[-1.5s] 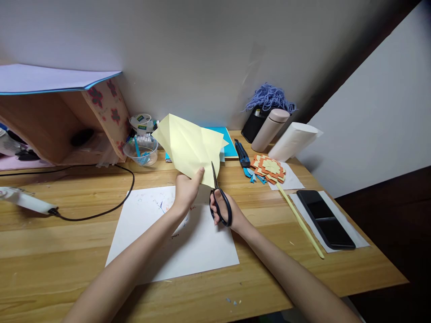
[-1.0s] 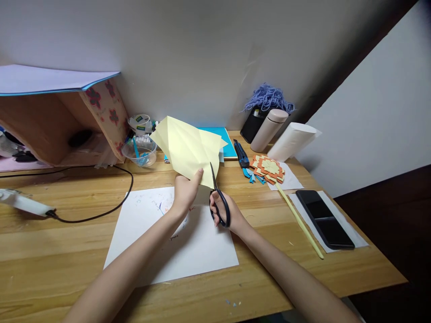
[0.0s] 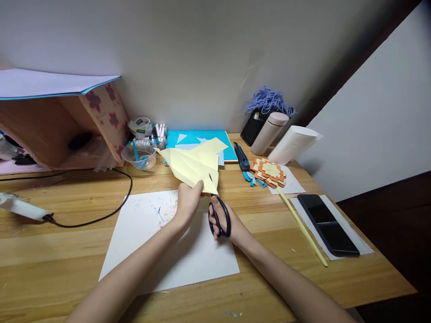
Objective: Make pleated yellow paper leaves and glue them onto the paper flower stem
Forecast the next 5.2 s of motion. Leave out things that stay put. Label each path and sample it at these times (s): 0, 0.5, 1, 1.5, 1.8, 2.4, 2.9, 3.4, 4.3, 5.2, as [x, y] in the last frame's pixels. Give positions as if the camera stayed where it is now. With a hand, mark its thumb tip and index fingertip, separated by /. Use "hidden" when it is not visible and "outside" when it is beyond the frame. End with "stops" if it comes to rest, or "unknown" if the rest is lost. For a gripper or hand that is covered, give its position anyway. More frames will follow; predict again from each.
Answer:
creased yellow paper sheet: [191, 166] [190, 168] [195, 167] [200, 155] [201, 155] [202, 152] [200, 153] [202, 158] [202, 160] [206, 161]
black-handled scissors: [218, 206] [218, 207] [219, 207] [222, 199] [224, 200] [225, 199] [224, 199] [226, 198] [227, 196] [229, 195]
left hand: [203, 181]/[206, 180] [196, 179]/[199, 180] [199, 183]/[197, 178] [202, 174]/[200, 170] [206, 175]/[202, 171] [207, 174]/[200, 167] [206, 174]/[200, 168] [209, 177]/[203, 171] [210, 179]/[206, 173] [213, 180]/[208, 174]
right hand: [211, 194]/[208, 212] [211, 196]/[209, 214] [216, 190]/[210, 213] [223, 184]/[211, 208] [227, 188]/[212, 206] [223, 190]/[216, 207] [220, 191]/[215, 205] [222, 188]/[210, 200] stops

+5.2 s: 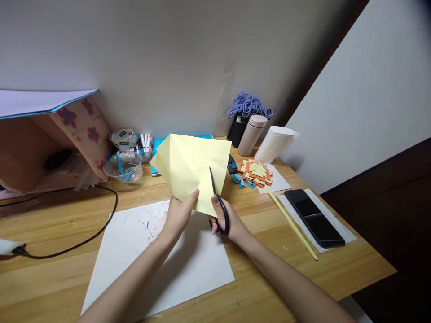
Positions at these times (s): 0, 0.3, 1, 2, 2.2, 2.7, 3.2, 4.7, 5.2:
creased yellow paper sheet: [192, 170] [195, 170] [195, 169] [200, 171] [200, 172] [201, 171] [199, 171] [170, 199] [170, 198]
black-handled scissors: [217, 202] [219, 200] [219, 199] [223, 197] [223, 197] [224, 195] [223, 195] [205, 219] [204, 219]
left hand: [199, 188]/[195, 182] [200, 190]/[196, 186] [201, 190]/[197, 188] [204, 193]/[200, 188] [205, 193]/[201, 189] [205, 194]/[199, 187] [203, 193]/[200, 189] [160, 222]/[165, 217] [162, 222]/[166, 217]
right hand: [211, 195]/[202, 207] [214, 191]/[200, 205] [214, 191]/[201, 203] [218, 189]/[204, 205] [217, 190]/[205, 203] [220, 188]/[204, 197] [219, 189]/[210, 203] [206, 211]/[196, 231] [201, 211]/[198, 230]

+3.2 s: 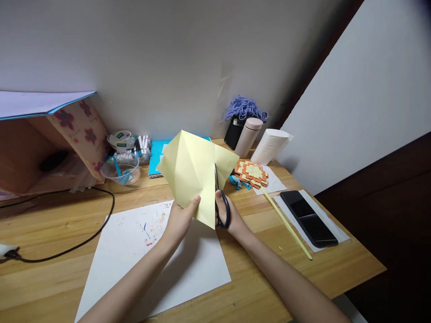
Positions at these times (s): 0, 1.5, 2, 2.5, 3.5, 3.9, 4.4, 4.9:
creased yellow paper sheet: [196, 173] [167, 200] [167, 200] [165, 200] [158, 197] stops
black-handled scissors: [220, 196] [202, 221] [201, 220] [200, 220] [191, 211] stops
left hand: [200, 195]/[197, 191] [157, 224]/[163, 219] [159, 224]/[163, 219] [158, 223]/[161, 220] [149, 218]/[156, 212] stops
right hand: [216, 191]/[207, 205] [203, 212]/[193, 233] [198, 212]/[195, 232] [195, 213]/[196, 230] [190, 198]/[187, 219] [190, 201]/[188, 220] [186, 206]/[188, 220] [193, 202]/[189, 220]

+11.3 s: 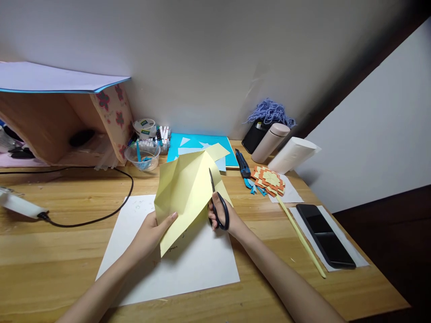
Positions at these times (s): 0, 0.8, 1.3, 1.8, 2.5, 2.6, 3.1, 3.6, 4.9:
right hand: [211, 190]/[209, 205] [212, 188]/[210, 205] [212, 188]/[209, 204] [214, 188]/[209, 203] [214, 188]/[209, 200] [215, 188]/[210, 202] [214, 187]/[210, 201] [217, 187]/[213, 202] [219, 186]/[211, 200]

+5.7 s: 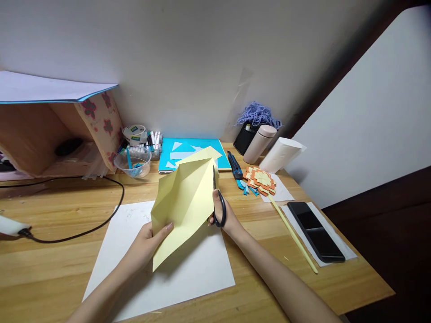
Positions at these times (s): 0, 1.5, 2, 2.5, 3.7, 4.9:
creased yellow paper sheet: [183, 205] [185, 207] [186, 207] [187, 207] [183, 204] [176, 197]
right hand: [213, 188]/[206, 203] [217, 186]/[209, 204] [218, 185]/[210, 203] [219, 185]/[213, 205] [228, 180]/[214, 196] [206, 196]/[203, 210]

